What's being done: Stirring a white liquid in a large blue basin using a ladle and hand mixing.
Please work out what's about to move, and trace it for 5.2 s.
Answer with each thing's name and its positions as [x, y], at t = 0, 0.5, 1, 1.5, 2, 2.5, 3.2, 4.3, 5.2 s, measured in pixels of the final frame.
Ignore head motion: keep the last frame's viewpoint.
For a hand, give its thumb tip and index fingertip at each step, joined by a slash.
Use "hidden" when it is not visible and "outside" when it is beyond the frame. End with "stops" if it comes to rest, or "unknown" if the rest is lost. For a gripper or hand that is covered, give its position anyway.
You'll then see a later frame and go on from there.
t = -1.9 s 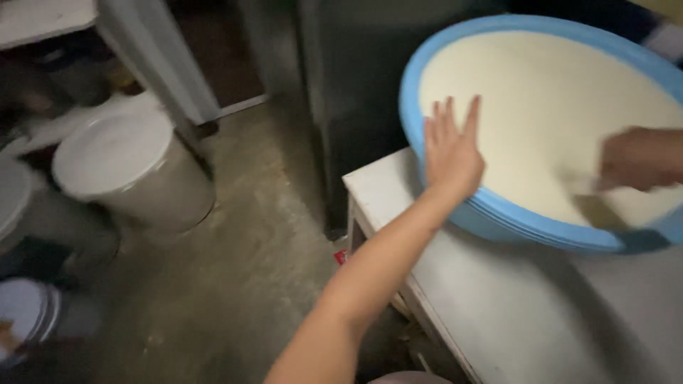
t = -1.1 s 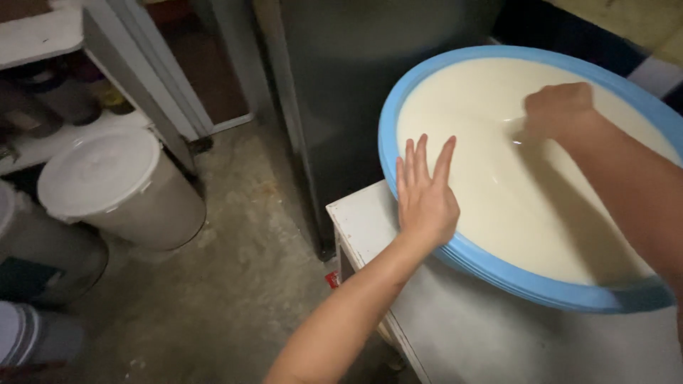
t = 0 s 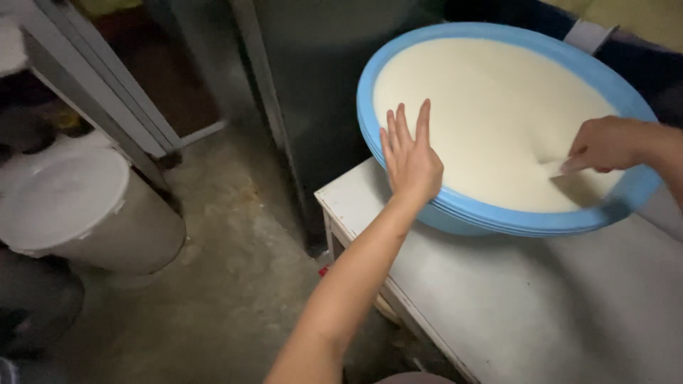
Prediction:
white plastic slotted ladle: [555, 169] [515, 134] [560, 74] [519, 93] [570, 143] [514, 169] [466, 94] [561, 148] [440, 101]
left hand: [418, 156]/[424, 102] [415, 159]/[420, 106] [415, 154]/[419, 105] [414, 156]/[416, 103] [413, 156]/[418, 105] [414, 159]/[420, 106] [414, 152]/[418, 107] [422, 157]/[435, 125] [420, 151]/[425, 112]
right hand: [568, 171]/[587, 176] [600, 131]/[594, 126] [664, 70]/[676, 69] [559, 90]/[568, 100] [589, 146]/[599, 144] [532, 162]/[539, 169] [491, 86]/[490, 90] [570, 149]/[593, 134] [441, 77]/[447, 75]

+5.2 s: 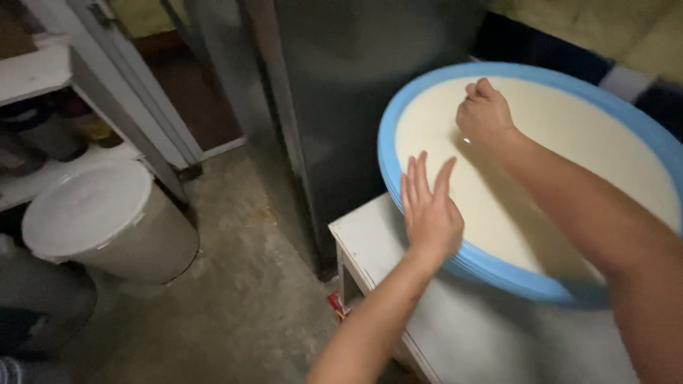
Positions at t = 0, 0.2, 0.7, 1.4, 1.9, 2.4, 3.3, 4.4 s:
white plastic slotted ladle: [466, 140] [473, 149] [491, 175] [528, 228] [495, 194] [524, 181] [570, 160] [626, 160]
right hand: [469, 116]/[475, 114] [482, 106]/[495, 102] [487, 118]/[497, 118] [544, 214]/[547, 216] [508, 183]/[513, 179] [464, 117]/[469, 111] [609, 154]/[610, 156] outside

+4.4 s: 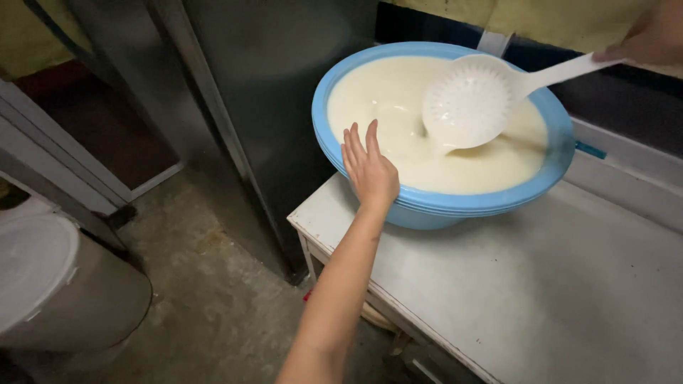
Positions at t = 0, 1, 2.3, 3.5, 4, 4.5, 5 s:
white plastic slotted ladle: [502, 93] [403, 134] [506, 111] [502, 124] [433, 157] [396, 132] [409, 98]
right hand: [606, 58]/[607, 29] [409, 115]/[411, 115] [525, 90]/[531, 87] [589, 64]/[610, 56] [443, 136]/[456, 124] [391, 105]/[395, 103] [393, 85]/[401, 84]

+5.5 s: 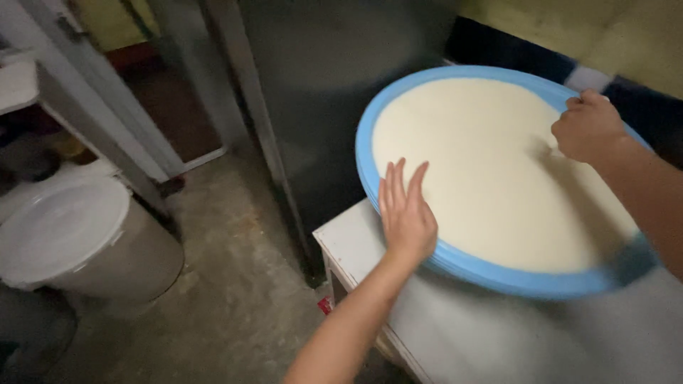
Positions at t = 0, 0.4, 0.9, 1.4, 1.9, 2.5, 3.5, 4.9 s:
white plastic slotted ladle: [556, 150] [545, 197] [580, 157] [649, 81] [578, 149] [565, 214] [634, 166] hidden
right hand: [577, 139]/[582, 137] [541, 202]/[560, 186] outside outside [625, 139]/[655, 131] [594, 206]/[638, 215] outside [451, 100]/[457, 101]

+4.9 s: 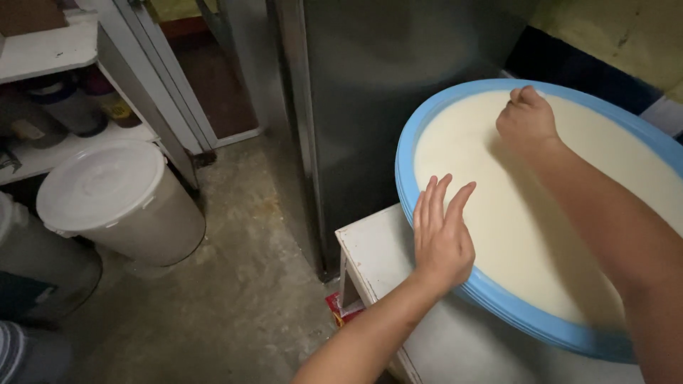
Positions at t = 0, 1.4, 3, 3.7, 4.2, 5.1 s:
white plastic slotted ladle: hidden [566, 258] [498, 167] [588, 294] [533, 230] hidden
left hand: [456, 222]/[473, 184] [485, 232]/[518, 198] [480, 225]/[496, 185] [475, 237]/[497, 192] [471, 233]/[490, 188] [470, 233]/[490, 188]
right hand: [510, 119]/[516, 121] [593, 252]/[595, 247] [511, 162]/[524, 164] [615, 279]/[609, 275] [552, 221]/[552, 217] [522, 145]/[522, 144]

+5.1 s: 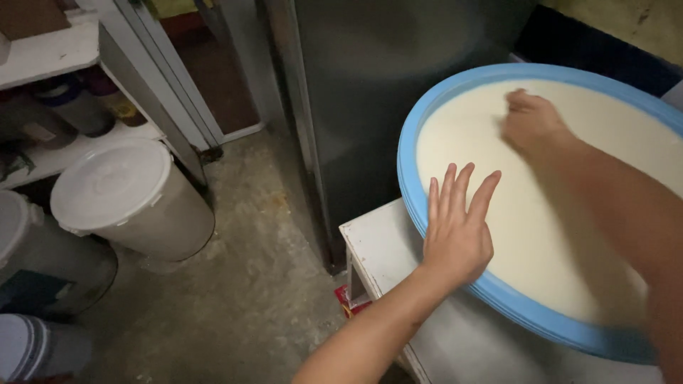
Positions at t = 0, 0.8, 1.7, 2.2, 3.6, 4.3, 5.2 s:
left hand: [474, 221]/[495, 174] [472, 223]/[496, 177] [465, 214]/[485, 175] [464, 216]/[484, 178] [501, 222]/[506, 191] [495, 221]/[497, 187] [499, 212]/[527, 170]
right hand: [528, 127]/[528, 126] [606, 211]/[606, 210] [498, 118]/[501, 113] [540, 144]/[547, 142] [518, 140]/[522, 138] [583, 162]/[585, 162] [509, 189]/[513, 187]

